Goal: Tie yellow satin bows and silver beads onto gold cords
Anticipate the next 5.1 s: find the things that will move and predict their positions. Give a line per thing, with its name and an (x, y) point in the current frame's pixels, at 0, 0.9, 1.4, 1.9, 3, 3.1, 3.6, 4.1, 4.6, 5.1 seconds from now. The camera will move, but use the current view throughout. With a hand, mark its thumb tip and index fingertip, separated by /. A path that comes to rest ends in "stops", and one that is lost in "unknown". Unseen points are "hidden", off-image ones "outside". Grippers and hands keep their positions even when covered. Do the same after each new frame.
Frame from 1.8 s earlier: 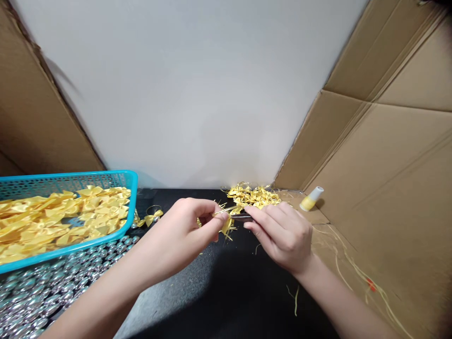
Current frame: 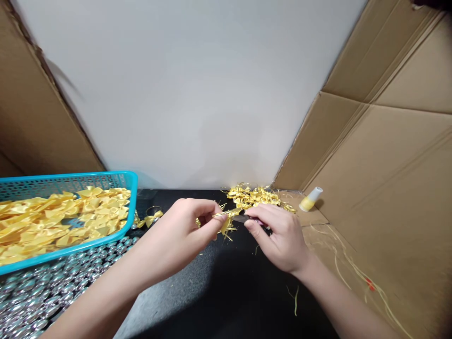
yellow satin bow with gold cord loop: (228, 218) (227, 218) (227, 219) (226, 217) (232, 209) (233, 206) (231, 207) (232, 209) (232, 216) (233, 208)
pink thread snips: (244, 219) (243, 221) (241, 221) (240, 227) (262, 243) stops
left hand: (224, 218)/(211, 237) (223, 216)/(210, 238) (223, 219)/(212, 238) (223, 218)/(211, 235) (231, 209)/(218, 230) (229, 205)/(217, 227) (224, 202)/(215, 222) (228, 204)/(217, 222) (227, 211)/(212, 230) (224, 213)/(222, 223)
right hand: (247, 221)/(243, 221) (246, 223)/(243, 224) (244, 221)/(242, 226) (245, 227)/(245, 234) (241, 197)/(237, 201) (241, 192)/(237, 203) (254, 191)/(249, 204) (238, 201)/(242, 220) (247, 206)/(247, 224) (238, 208)/(239, 214)

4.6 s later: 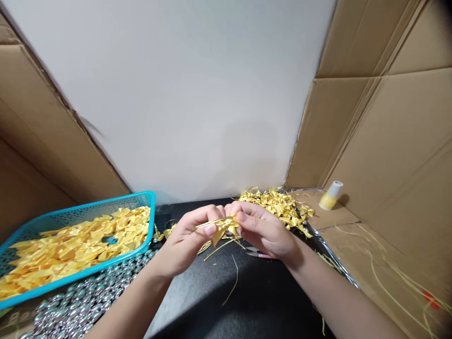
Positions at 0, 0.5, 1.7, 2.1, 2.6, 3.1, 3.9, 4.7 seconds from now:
yellow satin bow with gold cord loop: (224, 226) (230, 217) (228, 218) (228, 223) (227, 222) (228, 222) (228, 219) (233, 213)
left hand: (217, 222)/(209, 241) (223, 223)/(221, 233) (225, 213)/(216, 235) (227, 218)/(221, 238) (221, 217)/(222, 235) (226, 215)/(221, 236) (224, 213)/(219, 234) (225, 217)/(224, 227)
right hand: (235, 216)/(241, 233) (234, 217)/(237, 222) (236, 212)/(237, 227) (231, 217)/(242, 232) (233, 210)/(241, 229) (235, 210)/(244, 228) (238, 206)/(241, 213) (240, 214)/(243, 220)

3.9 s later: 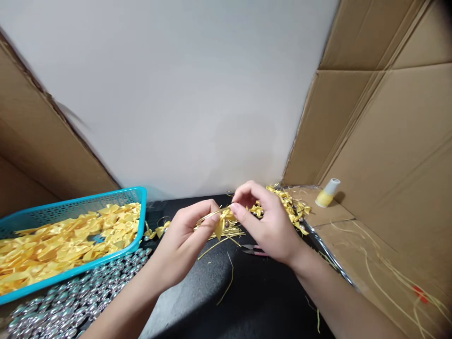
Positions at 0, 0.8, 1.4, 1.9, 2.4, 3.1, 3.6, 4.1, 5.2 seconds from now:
left hand: (219, 211)/(214, 233) (220, 215)/(219, 227) (220, 214)/(214, 234) (218, 213)/(218, 232) (220, 210)/(215, 230) (218, 211)/(209, 236) (212, 211)/(209, 229) (215, 207)/(220, 222) (220, 219)/(217, 230)
right hand: (234, 205)/(237, 212) (237, 213)/(239, 219) (237, 209)/(237, 217) (233, 218)/(224, 214) (234, 212)/(231, 218) (232, 213)/(230, 217) (239, 211)/(237, 207) (236, 210)/(234, 216) (229, 215)/(230, 221)

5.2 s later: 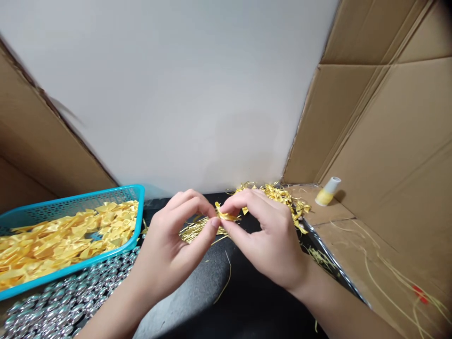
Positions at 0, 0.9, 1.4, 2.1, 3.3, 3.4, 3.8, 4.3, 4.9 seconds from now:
yellow satin bow with gold cord loop: (224, 214) (217, 211) (217, 211) (222, 208) (219, 211) (219, 209) stops
left hand: (216, 218)/(213, 229) (212, 219)/(210, 229) (209, 220)/(210, 228) (217, 213)/(215, 219) (211, 207)/(212, 222) (210, 207)/(210, 222) (207, 207)/(203, 222) (205, 206)/(205, 222) (211, 213)/(211, 219)
right hand: (225, 214)/(225, 220) (231, 219)/(225, 228) (234, 215)/(229, 229) (232, 208)/(232, 201) (228, 209)/(236, 225) (230, 205)/(235, 224) (223, 216)/(233, 208) (236, 198)/(236, 215) (231, 201)/(232, 218)

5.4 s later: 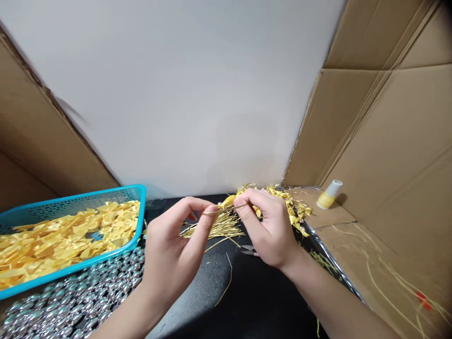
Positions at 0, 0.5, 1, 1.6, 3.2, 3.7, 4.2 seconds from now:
yellow satin bow with gold cord loop: (225, 204) (224, 211) (223, 214) (236, 278) (231, 285) (230, 282) (264, 225)
left hand: (213, 211)/(214, 218) (218, 210)/(215, 224) (217, 204)/(213, 222) (234, 278)/(236, 289) (227, 283)/(226, 303) unknown
right hand: (238, 201)/(238, 219) (236, 202)/(238, 218) (236, 198)/(245, 217) (241, 273)/(241, 285) (241, 283)/(236, 271) (232, 282)/(236, 285) (266, 227)/(265, 229)

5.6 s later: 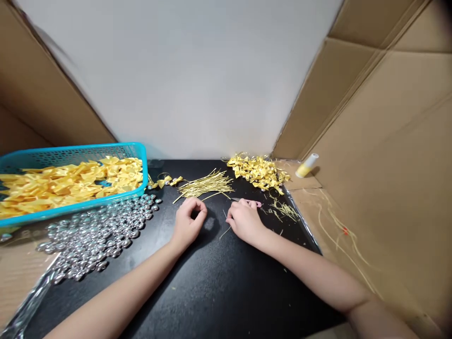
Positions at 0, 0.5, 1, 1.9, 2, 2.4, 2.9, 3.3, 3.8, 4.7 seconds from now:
left hand: (204, 209)/(204, 216) (224, 217)/(226, 216) (221, 219)/(222, 220) unknown
right hand: (226, 221)/(228, 223) (229, 216)/(230, 223) (222, 229)/(225, 235) (281, 195)/(270, 194) (284, 193)/(279, 186) (216, 229)/(217, 230) (261, 196)/(260, 189) (292, 189)/(294, 186) (266, 202)/(266, 195) (225, 234)/(227, 229)

